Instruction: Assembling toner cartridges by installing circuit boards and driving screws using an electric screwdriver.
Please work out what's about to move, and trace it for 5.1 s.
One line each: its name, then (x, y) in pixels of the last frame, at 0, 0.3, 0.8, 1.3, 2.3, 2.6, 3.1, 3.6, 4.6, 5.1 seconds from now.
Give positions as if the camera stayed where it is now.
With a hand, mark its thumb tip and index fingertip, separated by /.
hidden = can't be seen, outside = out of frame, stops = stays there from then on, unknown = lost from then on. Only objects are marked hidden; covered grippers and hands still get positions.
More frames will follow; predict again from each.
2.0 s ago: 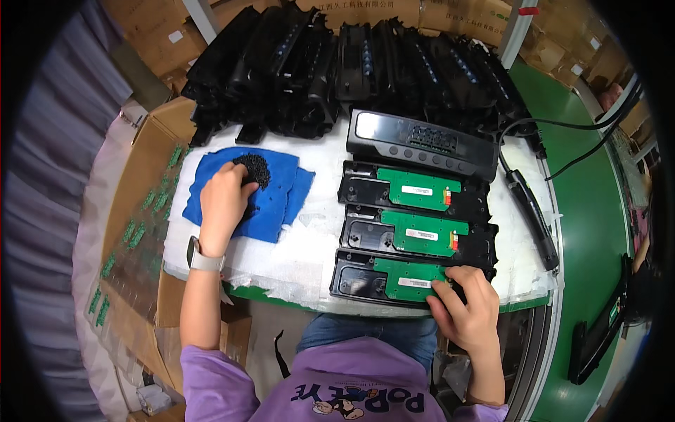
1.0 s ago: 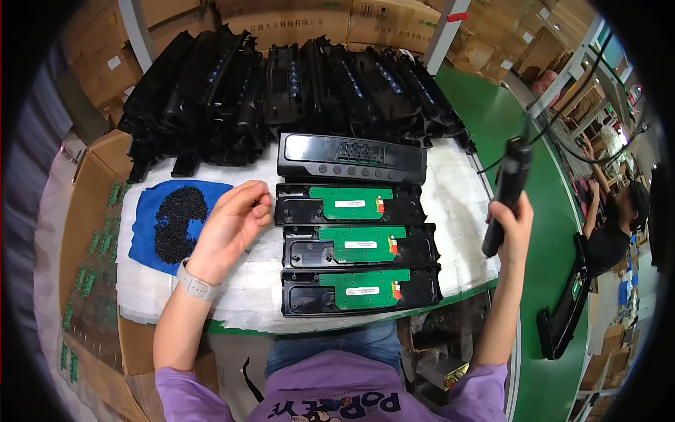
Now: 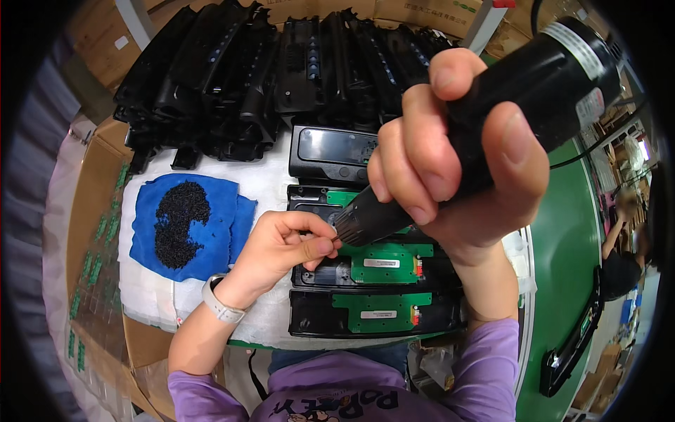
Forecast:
black corded electric screwdriver: (480, 132) (457, 129) (432, 108) (409, 119) (476, 137) (473, 139) (465, 142) (440, 116) (472, 129) (488, 168)
left hand: (329, 244)/(336, 237) (338, 255)/(337, 251) (307, 202)/(311, 203) (310, 206)/(313, 202) (314, 223)/(321, 212) (317, 226)/(321, 214) (310, 220)/(318, 212) (290, 199)/(303, 192) (311, 212)/(319, 209) (317, 212)/(334, 219)
right hand: (531, 97)/(419, 61) (442, 68)/(389, 67) (372, 120)/(373, 108) (341, 152)/(353, 133) (510, 91)/(459, 68) (490, 94)/(455, 89) (487, 94)/(445, 81) (386, 129)/(385, 117) (438, 120)/(412, 105) (511, 157)/(459, 123)

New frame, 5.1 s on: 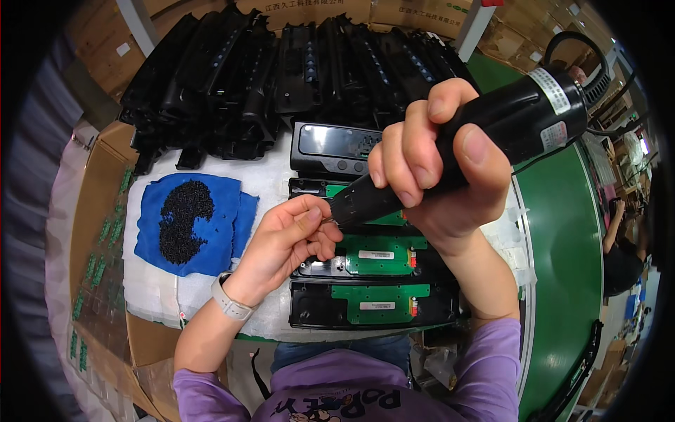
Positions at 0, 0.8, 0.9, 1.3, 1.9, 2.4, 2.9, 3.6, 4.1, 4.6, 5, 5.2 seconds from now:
black corded electric screwdriver: (462, 146) (465, 142) (464, 141) (450, 137) (412, 125) (402, 128) (393, 135) (444, 136) (457, 107) (434, 108) (431, 108) (421, 108)
left hand: (313, 206)/(330, 212) (331, 229)/(339, 226) (333, 230)/(340, 227) (334, 240)/(338, 234) (301, 197)/(310, 204) (306, 197)/(311, 199) (302, 193)/(307, 205) (326, 228)/(328, 225) (278, 189)/(300, 189) (277, 185)/(293, 189) (284, 190)/(299, 204) (292, 196)/(304, 203)
right hand: (483, 133)/(433, 108) (482, 115)/(435, 94) (478, 115)/(431, 96) (441, 105)/(406, 101) (359, 141)/(362, 131) (342, 158)/(351, 143) (328, 173)/(336, 154) (460, 91)/(421, 91) (424, 97)/(414, 107) (389, 125)/(394, 126) (387, 126)/(393, 127) (382, 128)/(392, 131)

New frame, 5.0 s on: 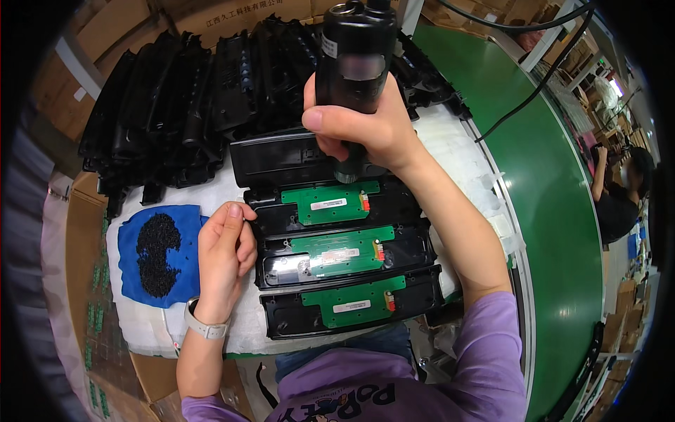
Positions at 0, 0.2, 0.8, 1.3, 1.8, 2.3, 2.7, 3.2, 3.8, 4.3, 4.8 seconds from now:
black corded electric screwdriver: (351, 90) (343, 91) (391, 88) (384, 122) (380, 122) (382, 122) (375, 87) (364, 91) (386, 109) (374, 115) (386, 125)
left hand: (235, 206)/(253, 216) (244, 210)/(258, 215) (265, 224)/(268, 225) (280, 233)/(283, 237) (283, 240)/(284, 242) (281, 233)/(284, 238) (259, 217)/(267, 222) (265, 218)/(276, 225) (295, 240)/(297, 221) (304, 246)/(306, 235) (290, 241)/(294, 227)
right hand: (304, 121)/(316, 119) (303, 124)/(318, 124) (337, 111)/(316, 102) (396, 79)/(336, 80) (378, 67)/(346, 78) (378, 65)/(346, 79) (327, 95)/(334, 107) (316, 104)/(325, 110) (366, 84)/(327, 90) (343, 114)/(311, 109) (407, 69)/(353, 70)

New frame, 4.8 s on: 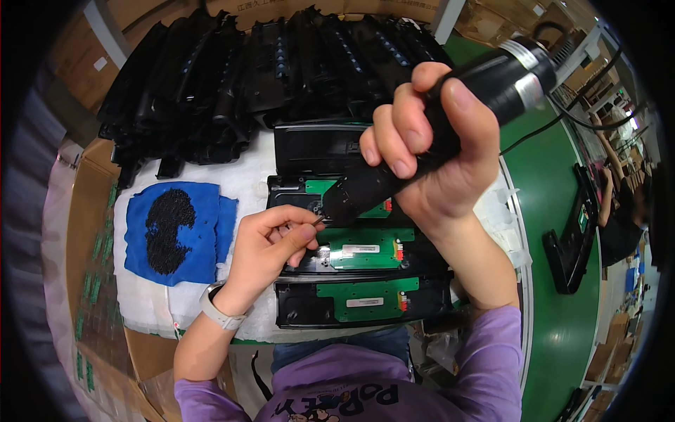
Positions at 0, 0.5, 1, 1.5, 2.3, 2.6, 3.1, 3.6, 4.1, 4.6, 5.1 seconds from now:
black corded electric screwdriver: (441, 129) (423, 91) (413, 93) (408, 97) (446, 128) (446, 133) (399, 113) (401, 114) (389, 117) (392, 123) (453, 138)
left hand: (314, 230)/(319, 217) (308, 225)/(314, 226) (300, 216)/(308, 222) (298, 209)/(302, 210) (305, 219)/(307, 211) (302, 219)/(305, 211) (273, 195)/(286, 189) (278, 195)/(290, 190) (278, 196)/(292, 203) (300, 211)/(302, 216) (311, 224)/(308, 224)
right hand: (466, 81)/(419, 72) (380, 89)/(382, 101) (374, 94)/(377, 109) (363, 111)/(376, 119) (466, 81)/(419, 76) (469, 85)/(419, 81) (347, 144)/(351, 142) (344, 149)/(350, 147) (337, 158)/(352, 157) (334, 169)/(342, 156) (479, 99)/(423, 81)

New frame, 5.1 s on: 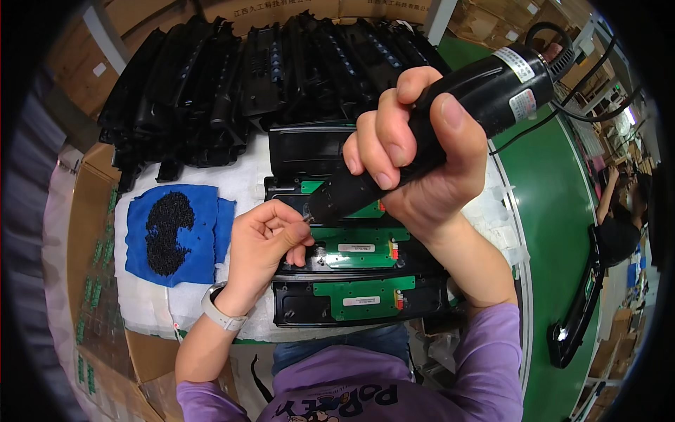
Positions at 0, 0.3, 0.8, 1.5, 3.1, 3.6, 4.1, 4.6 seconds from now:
black corded electric screwdriver: (435, 132) (422, 132) (339, 95) (290, 100) (435, 134) (451, 139) (454, 104) (442, 106)
left hand: (305, 224)/(302, 224) (302, 217)/(299, 225) (251, 199)/(253, 179) (253, 190)/(265, 187) (304, 222)/(303, 224) (304, 217)/(309, 211) (269, 196)/(280, 190) (277, 201)/(285, 207)
right hand: (458, 93)/(403, 79) (439, 84)/(392, 75) (290, 97)/(300, 107) (247, 121)/(265, 131) (452, 96)/(395, 82) (460, 90)/(438, 99) (422, 89)/(423, 102) (408, 93)/(416, 107)

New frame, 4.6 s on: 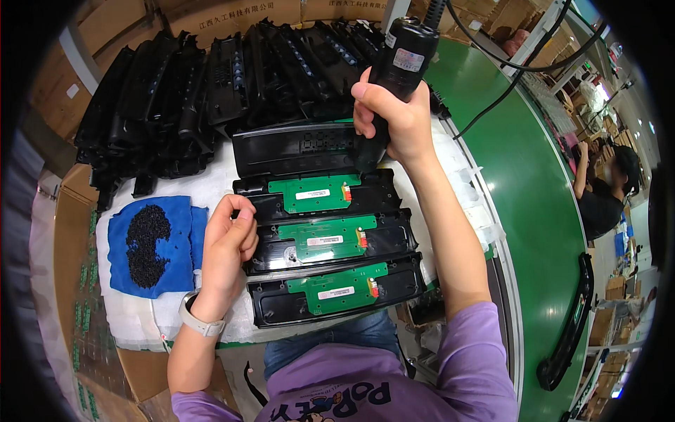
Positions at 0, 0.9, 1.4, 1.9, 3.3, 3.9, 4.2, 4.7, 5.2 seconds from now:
black corded electric screwdriver: (392, 95) (421, 144) (411, 154) (409, 153) (363, 121) (420, 146) (413, 149) (417, 127) (397, 128)
left hand: (245, 203)/(253, 209) (280, 222)/(280, 230) (286, 230)/(281, 234) (286, 232)/(283, 238) (179, 216)/(186, 217) (293, 212)/(299, 220) (294, 219)/(296, 221) (283, 215)/(294, 211) (276, 209)/(288, 211)
right hand: (357, 87)/(368, 100) (453, 99)/(421, 94) (435, 113)/(402, 116) (436, 116)/(402, 116) (315, 144)/(331, 144) (461, 108)/(429, 98) (454, 109)/(421, 100) (399, 115)/(375, 113) (347, 148)/(350, 141)

